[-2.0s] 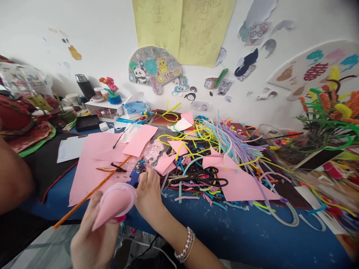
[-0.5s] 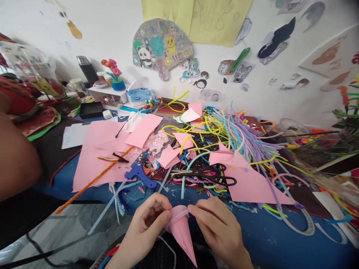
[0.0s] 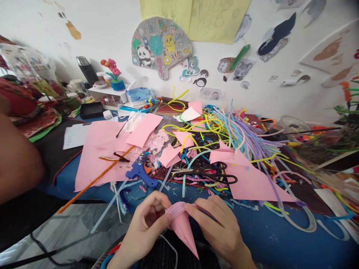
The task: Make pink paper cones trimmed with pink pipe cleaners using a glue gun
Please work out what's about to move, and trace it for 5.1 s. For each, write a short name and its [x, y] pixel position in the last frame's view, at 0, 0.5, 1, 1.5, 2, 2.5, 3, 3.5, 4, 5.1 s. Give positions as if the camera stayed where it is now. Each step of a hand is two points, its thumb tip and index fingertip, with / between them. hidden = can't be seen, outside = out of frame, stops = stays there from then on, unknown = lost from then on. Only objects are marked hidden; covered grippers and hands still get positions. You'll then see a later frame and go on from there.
pink paper cone with pipe cleaner trim: [182, 226] [183, 223] [185, 223] [187, 228] [188, 235] [191, 233] [193, 240] [194, 231] [195, 232] [192, 223]
left hand: [173, 210]/[170, 212] [173, 213]/[171, 210] [172, 210]/[167, 199] [174, 218]/[171, 207] [174, 225]/[172, 206] [177, 230]/[174, 207] [186, 226]/[181, 207] [187, 218]/[177, 206] [186, 216]/[174, 208] [183, 209]/[171, 208]
right hand: [199, 214]/[185, 208] [197, 211]/[184, 206] [199, 206]/[189, 203] [194, 211]/[192, 212] [189, 218]/[186, 214] [190, 217]/[183, 212] [186, 224]/[181, 219] [201, 213]/[194, 213] [213, 226]/[195, 217] [211, 221]/[204, 218]

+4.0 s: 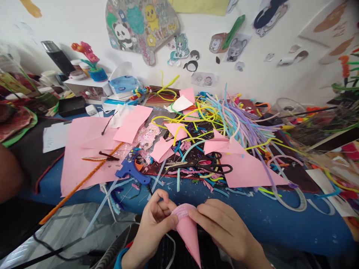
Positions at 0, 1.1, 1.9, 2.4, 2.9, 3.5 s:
pink paper cone with pipe cleaner trim: [188, 229] [184, 220] [185, 213] stops
left hand: [178, 214]/[167, 206] [175, 207]/[163, 206] [178, 202]/[172, 195] stops
right hand: [206, 222]/[187, 214] [205, 215]/[197, 215] [203, 217]/[200, 216] [203, 220]/[195, 215] [197, 224]/[193, 211] [193, 225]/[197, 208]

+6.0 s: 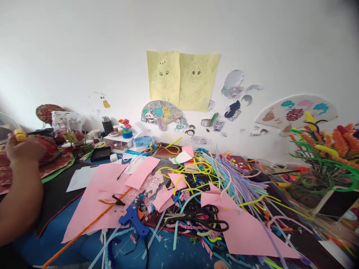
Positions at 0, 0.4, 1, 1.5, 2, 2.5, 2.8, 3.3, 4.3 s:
pink paper cone with pipe cleaner trim: hidden outside [211, 262] [216, 261] [216, 257] [214, 244] [215, 240] [217, 242] [220, 251]

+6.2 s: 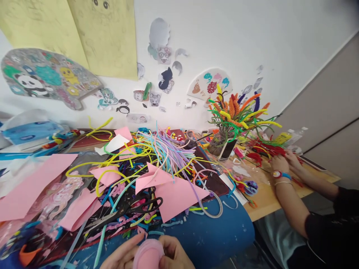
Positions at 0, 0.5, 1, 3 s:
pink paper cone with pipe cleaner trim: [149, 256] [145, 267] [140, 265] [153, 238]
right hand: [162, 267]/[155, 255] outside [203, 170]/[201, 170] [163, 254]/[162, 244]

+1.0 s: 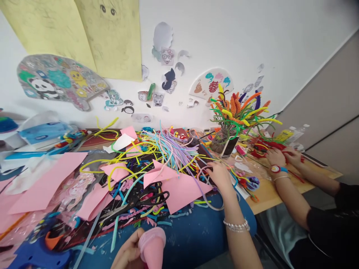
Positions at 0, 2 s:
pink paper cone with pipe cleaner trim: [153, 248] [164, 224]
left hand: [146, 245]/[143, 248] [156, 233]/[155, 230]
right hand: [206, 166]/[204, 166] [173, 237]/[172, 229]

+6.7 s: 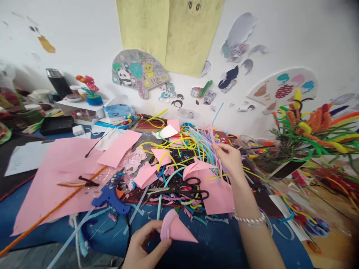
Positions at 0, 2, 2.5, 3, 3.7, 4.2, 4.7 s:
pink paper cone with pipe cleaner trim: [176, 228] hidden hidden hidden [126, 228] [117, 244] [107, 237]
long pink pipe cleaner: [214, 149] [209, 138] [208, 142] [231, 154] [184, 195] [183, 224] [199, 203]
right hand: [214, 145]/[211, 148] [223, 135]/[222, 135] [221, 127]/[219, 128] [245, 119]/[242, 122] [202, 211]/[194, 202] [205, 227]/[193, 222] [222, 227]/[219, 221]

